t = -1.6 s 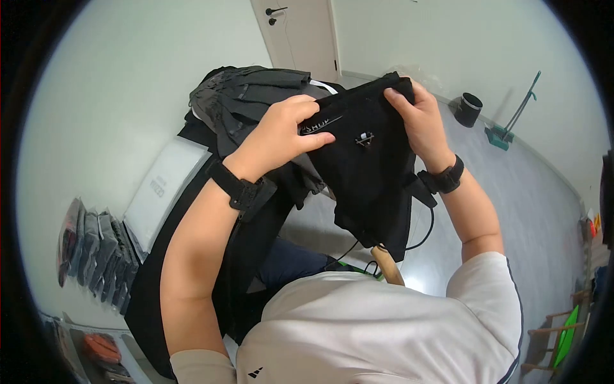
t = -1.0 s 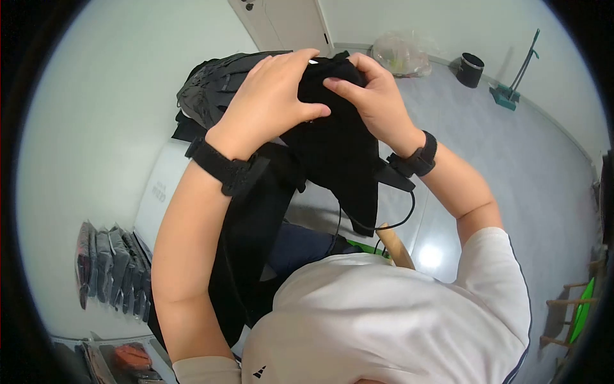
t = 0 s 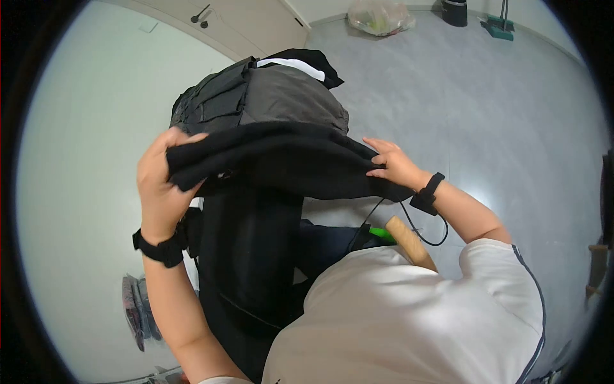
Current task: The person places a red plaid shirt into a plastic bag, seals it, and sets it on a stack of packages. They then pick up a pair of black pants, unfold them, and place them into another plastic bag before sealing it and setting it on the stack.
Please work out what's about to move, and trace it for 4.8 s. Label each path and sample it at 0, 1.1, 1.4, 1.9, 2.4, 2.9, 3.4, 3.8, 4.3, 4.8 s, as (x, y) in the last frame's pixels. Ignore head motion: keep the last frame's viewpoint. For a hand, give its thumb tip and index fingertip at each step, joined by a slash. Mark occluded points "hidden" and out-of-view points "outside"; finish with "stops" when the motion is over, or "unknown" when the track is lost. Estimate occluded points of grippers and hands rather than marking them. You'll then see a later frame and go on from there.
black pants: (283, 158) (210, 301) (222, 293) (254, 253) (249, 262) (210, 326) (211, 334) (216, 339) (229, 314) (222, 332)
left hand: (208, 163)/(201, 138) outside/(171, 379) (200, 368)/(204, 364) (229, 363)/(212, 355) (242, 331)/(225, 326) (224, 340)/(217, 335) (224, 342)/(218, 336) (253, 352)/(226, 350) (254, 344)/(234, 342) (258, 346)/(245, 340)
right hand: (370, 174)/(377, 165) (285, 63)/(271, 64) (208, 134)/(202, 141) (236, 100)/(233, 86) (209, 96)/(218, 83) (246, 330)/(228, 329) (261, 349)/(236, 344) (266, 353)/(253, 349) (216, 262)/(212, 257) (239, 321)/(223, 322)

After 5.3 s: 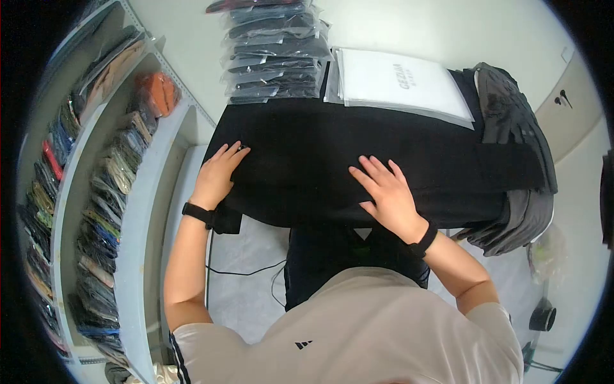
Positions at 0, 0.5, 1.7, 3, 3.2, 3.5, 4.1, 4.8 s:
black pants: (341, 154) (341, 154) (386, 164) (432, 159) (436, 159) (410, 184) (420, 145) (364, 161)
left hand: (227, 177)/(246, 151) (216, 180)/(241, 150) (339, 218)/(348, 179) (417, 132)/(412, 127) (413, 133)/(409, 127) (460, 165)/(466, 144) (474, 187)/(476, 170) (448, 226)/(459, 193)
right hand: (363, 201)/(353, 169) (359, 212)/(341, 186) (527, 159)/(527, 148) (533, 158)/(533, 169) (531, 158)/(533, 169) (538, 163)/(535, 165) (498, 154)/(498, 158) (459, 185)/(451, 157)

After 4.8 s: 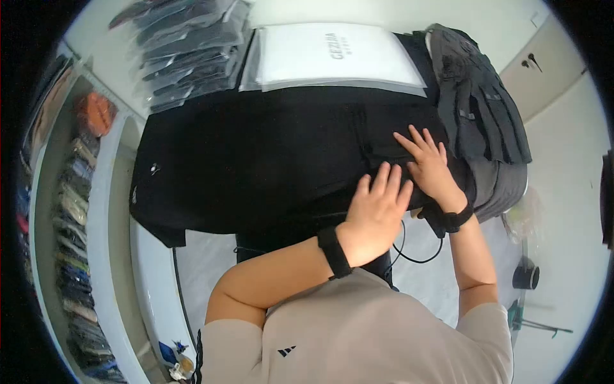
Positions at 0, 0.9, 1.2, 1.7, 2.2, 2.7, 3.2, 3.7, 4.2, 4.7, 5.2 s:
black pants: (288, 154) (262, 145) (267, 138) (283, 137) (289, 141) (293, 139) (297, 142) (289, 142) (231, 141) (202, 159) (213, 158)
left hand: (397, 221)/(408, 181) (233, 200)/(236, 180) (238, 171)/(233, 163) (272, 179)/(276, 152) (272, 179)/(277, 155) unknown
right hand: (411, 166)/(398, 135) (309, 194)/(306, 172) (310, 158)/(315, 154) (320, 172)/(320, 158) (386, 163)/(385, 132) (385, 161)/(385, 141) (447, 137)/(454, 140) (424, 142)/(414, 135) (333, 137)/(342, 108) (284, 174)/(258, 147) (281, 178)/(252, 151)

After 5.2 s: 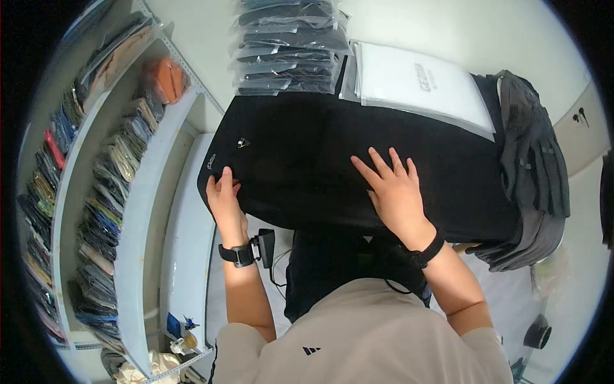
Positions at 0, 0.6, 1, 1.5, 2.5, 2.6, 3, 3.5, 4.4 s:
black pants: (307, 154) (378, 144) (395, 129) (383, 148) (402, 166) (402, 171) (406, 162) (422, 181) (427, 176)
left hand: (224, 169)/(219, 172) (357, 132)/(345, 107) (399, 164)/(403, 129) (395, 211)/(410, 170) (359, 184)/(342, 135) (361, 196)/(342, 147) (377, 198)/(348, 152) (408, 209)/(422, 181) (411, 213)/(427, 185)
right hand: (375, 188)/(359, 157) (372, 188)/(360, 162) (377, 182)/(375, 171) (464, 162)/(456, 166) (451, 179)/(474, 135) (439, 195)/(440, 160) (461, 181)/(459, 157) (461, 172)/(452, 179) (438, 201)/(441, 186)

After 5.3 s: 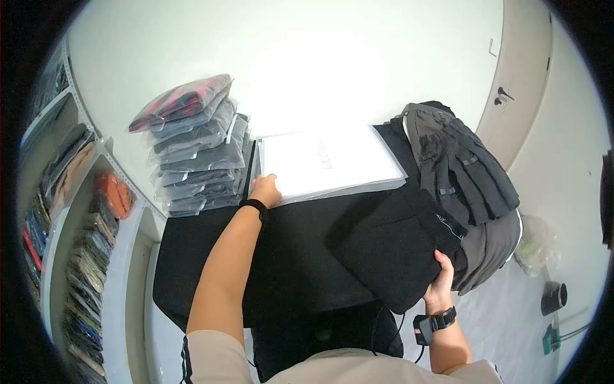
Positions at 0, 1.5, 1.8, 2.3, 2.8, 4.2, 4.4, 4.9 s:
black pants: (398, 245) (455, 259) (404, 289) (380, 307) (375, 313) (381, 308) (385, 299) (374, 279)
translucent plastic bag: (328, 160) (338, 202) (334, 216) (343, 217) (348, 220) (349, 212) (350, 218) (352, 228)
left hand: (279, 192)/(275, 181) (331, 250)/(331, 246) (339, 274)/(351, 267) (315, 270)/(330, 262) (329, 267)/(353, 251) (316, 270)/(355, 253) (316, 277)/(344, 259) (320, 293)/(341, 281)
right hand: (437, 252)/(424, 244) (496, 266)/(479, 251) (449, 284)/(432, 280) (417, 296)/(403, 293) (410, 295)/(396, 289) (403, 274)/(387, 285) (415, 268)/(398, 280) (407, 253)/(392, 262)

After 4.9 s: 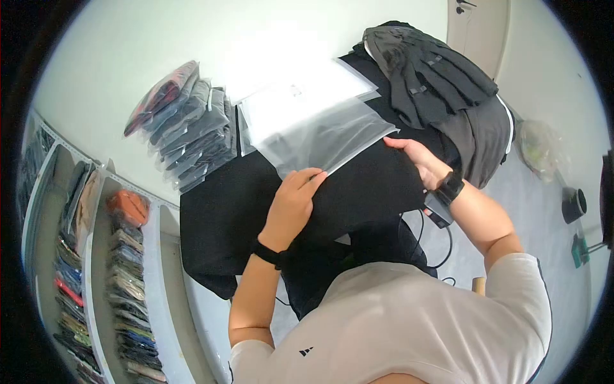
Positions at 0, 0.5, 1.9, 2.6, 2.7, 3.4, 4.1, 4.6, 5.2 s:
black pants: (360, 173) (351, 171) (342, 167) (337, 143) (329, 143) (331, 137) (311, 132) (306, 147) (320, 160)
translucent plastic bag: (317, 125) (317, 119) (316, 132) (327, 137) (324, 137) (336, 142) (315, 145) (317, 160) (331, 175)
left hand: (309, 191)/(323, 174) (312, 178)/(331, 163) (300, 196)/(292, 183) (330, 192)/(324, 194) (331, 196)/(326, 197) (346, 215)/(340, 216) (322, 226)/(317, 224) (293, 235)/(282, 227) (287, 235)/(290, 245)
right hand: (382, 141)/(371, 153) (371, 147)/(366, 154) (365, 141)/(363, 143) (359, 134)/(354, 134) (351, 130)/(347, 137) (331, 139)/(334, 133) (309, 127)/(311, 133) (370, 241)/(360, 237) (402, 183)/(401, 165)

